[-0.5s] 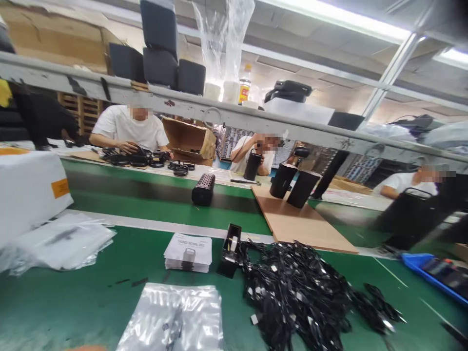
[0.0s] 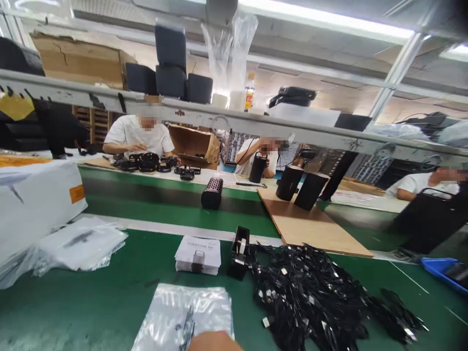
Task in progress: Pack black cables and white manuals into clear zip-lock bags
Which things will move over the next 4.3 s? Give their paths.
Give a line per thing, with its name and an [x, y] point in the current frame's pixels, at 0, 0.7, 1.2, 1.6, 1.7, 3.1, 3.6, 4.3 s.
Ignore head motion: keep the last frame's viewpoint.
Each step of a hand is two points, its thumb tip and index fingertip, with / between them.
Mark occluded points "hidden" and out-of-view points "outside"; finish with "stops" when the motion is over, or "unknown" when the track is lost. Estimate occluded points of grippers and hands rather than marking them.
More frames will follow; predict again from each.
white Thunder Trail Pro manual: [199, 251] [199, 251] [200, 248] [200, 246] [189, 270] [253, 329] outside [221, 322]
clear zip-lock bag: [186, 318] [186, 318] [186, 318] [186, 318] [186, 318] [191, 309] [190, 307] [196, 301]

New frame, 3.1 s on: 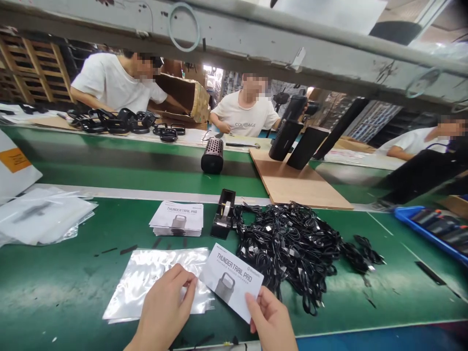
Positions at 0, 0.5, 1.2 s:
white Thunder Trail Pro manual: [231, 281] [226, 306] [200, 281]
right hand: [245, 290]/[240, 290] [235, 304]/[227, 305] [221, 278]/[223, 290]

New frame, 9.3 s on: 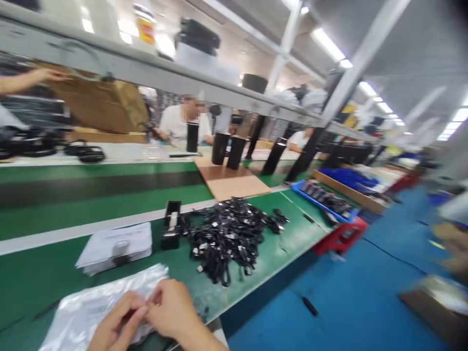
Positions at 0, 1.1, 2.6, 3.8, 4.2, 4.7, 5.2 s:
white Thunder Trail Pro manual: hidden [112, 303] [104, 302] [118, 312] [121, 300] [131, 297] [121, 301]
clear zip-lock bag: [106, 310] [108, 306] [98, 311] [114, 312] [120, 305] [128, 305] [118, 308]
coiled black cable: hidden hidden hidden [117, 326] [122, 317] [124, 320] [115, 323]
right hand: [147, 307]/[146, 306] [196, 235]/[194, 231] [138, 292]/[134, 312] [148, 269]/[139, 274] [158, 273]/[133, 281] [155, 270]/[153, 272] [164, 228]/[163, 234]

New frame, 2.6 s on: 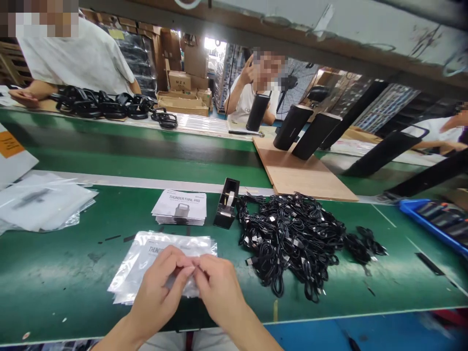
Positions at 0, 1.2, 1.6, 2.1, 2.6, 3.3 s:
white Thunder Trail Pro manual: [170, 259] [180, 279] [184, 268] [191, 265] [182, 264] [184, 249]
clear zip-lock bag: [165, 265] [177, 277] [183, 273] [188, 273] [179, 270] [182, 260]
coiled black cable: hidden [179, 292] [184, 287] [183, 286] [176, 284] [175, 276]
left hand: [188, 265]/[191, 274] [174, 253]/[182, 251] [152, 240]/[173, 227] [183, 256]/[185, 255] [174, 256]/[177, 256] [177, 256]/[180, 259]
right hand: [197, 264]/[191, 281] [210, 249]/[201, 248] [218, 255]/[196, 255] [214, 249]/[211, 250] [225, 206]/[222, 211] [180, 251]/[180, 275]

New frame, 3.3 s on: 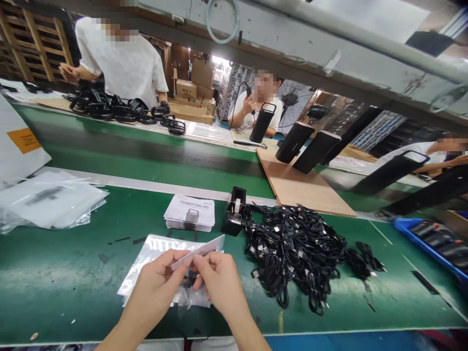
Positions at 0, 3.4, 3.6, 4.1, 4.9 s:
white Thunder Trail Pro manual: [191, 210] hidden [255, 279] [245, 277] [233, 281]
clear zip-lock bag: [150, 258] [181, 269] [176, 270] [174, 269] [170, 270]
left hand: [194, 259]/[195, 262] [209, 282]/[209, 296] [211, 276]/[207, 282] [203, 273]/[202, 289] [201, 278]/[202, 288]

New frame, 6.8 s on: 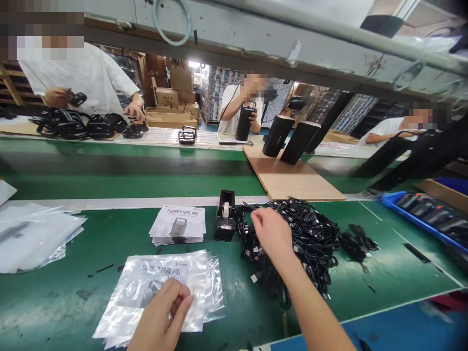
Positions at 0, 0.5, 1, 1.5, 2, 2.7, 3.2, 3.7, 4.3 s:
white Thunder Trail Pro manual: [162, 276] [165, 277] [165, 282] [165, 294] [166, 316] [187, 292] [188, 293] [179, 290] [180, 286]
clear zip-lock bag: [155, 292] [158, 293] [161, 294] [159, 297] [166, 316] [186, 293] [187, 293] [179, 292] [180, 290]
coiled black cable: hidden [262, 208] [207, 288] [169, 287] [163, 343] [189, 305] [191, 308] [188, 297] [186, 293]
left hand: [191, 292]/[189, 307] [194, 291]/[191, 307] [192, 291]/[192, 302] [162, 267]/[165, 278] [159, 298]/[186, 271] [179, 264]/[179, 258] [164, 260]/[175, 253] [178, 269]/[178, 276] [177, 264]/[178, 259]
right hand: [252, 215]/[248, 219] [255, 217]/[250, 219] [213, 294]/[200, 286] [171, 279]/[165, 288] [172, 322]/[172, 322] [210, 262]/[205, 268] [215, 271]/[193, 276] [225, 214]/[225, 223] [222, 232]/[219, 242]

